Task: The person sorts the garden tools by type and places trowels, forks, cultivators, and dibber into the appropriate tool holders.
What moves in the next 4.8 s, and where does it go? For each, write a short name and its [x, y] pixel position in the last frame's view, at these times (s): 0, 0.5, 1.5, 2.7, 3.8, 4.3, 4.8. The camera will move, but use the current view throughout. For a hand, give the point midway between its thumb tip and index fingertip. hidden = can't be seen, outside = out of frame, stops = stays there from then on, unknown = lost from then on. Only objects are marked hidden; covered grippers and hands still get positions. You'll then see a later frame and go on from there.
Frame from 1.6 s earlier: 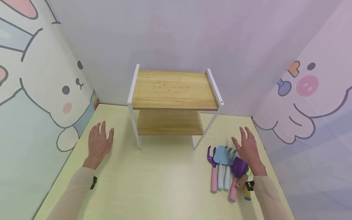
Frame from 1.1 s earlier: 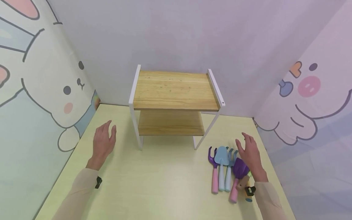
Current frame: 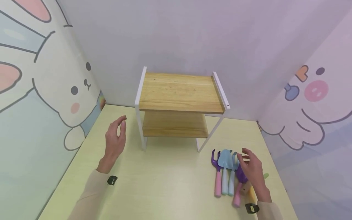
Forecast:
left hand: [122, 121] [128, 120] [135, 119] [138, 120] stops
right hand: [242, 154] [239, 159] [231, 170] [225, 178] [227, 177] [228, 174] [228, 171]

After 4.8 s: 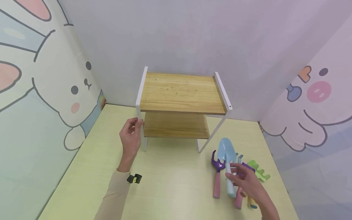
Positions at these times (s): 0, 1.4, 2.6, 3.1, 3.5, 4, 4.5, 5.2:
light blue trowel: [228, 164] [221, 149] [208, 120] [200, 110] [194, 105] [188, 98] [181, 93] [170, 91]
right hand: [229, 172] [224, 159] [211, 130] [203, 121] [196, 114] [190, 105] [181, 99] [169, 94]

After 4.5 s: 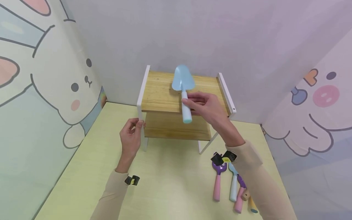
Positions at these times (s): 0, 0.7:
light blue trowel: [184, 93] [173, 90]
right hand: [184, 99] [171, 94]

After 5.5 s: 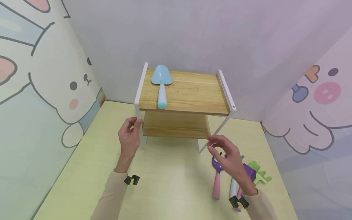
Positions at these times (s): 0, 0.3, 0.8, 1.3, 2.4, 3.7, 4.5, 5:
right hand: [211, 145] [213, 150] [216, 157] [219, 164] [220, 178] [221, 182] [221, 184] [219, 182]

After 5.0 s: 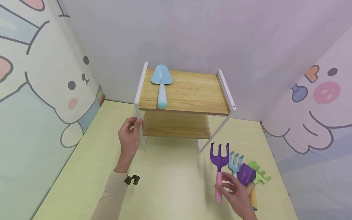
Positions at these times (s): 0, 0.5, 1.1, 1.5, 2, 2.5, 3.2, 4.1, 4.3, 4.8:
purple garden fork with pink handle: [219, 172] [214, 168] [205, 160] [202, 154] [198, 147] [193, 140] [187, 134] [176, 125] [174, 123] [169, 118]
right hand: [219, 182] [215, 180] [206, 171] [202, 165] [198, 158] [193, 150] [187, 141] [176, 132] [174, 130] [167, 125]

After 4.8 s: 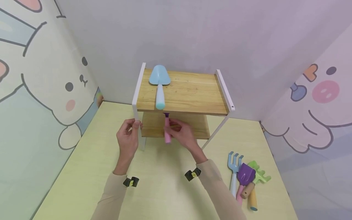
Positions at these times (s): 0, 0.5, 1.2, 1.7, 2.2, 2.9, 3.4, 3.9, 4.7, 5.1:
purple garden fork with pink handle: [167, 119] [164, 116] [161, 114] stops
right hand: [166, 125] [162, 120] [160, 116] [158, 116] [159, 115] [165, 120] [170, 122] [176, 127] [189, 138] [196, 143]

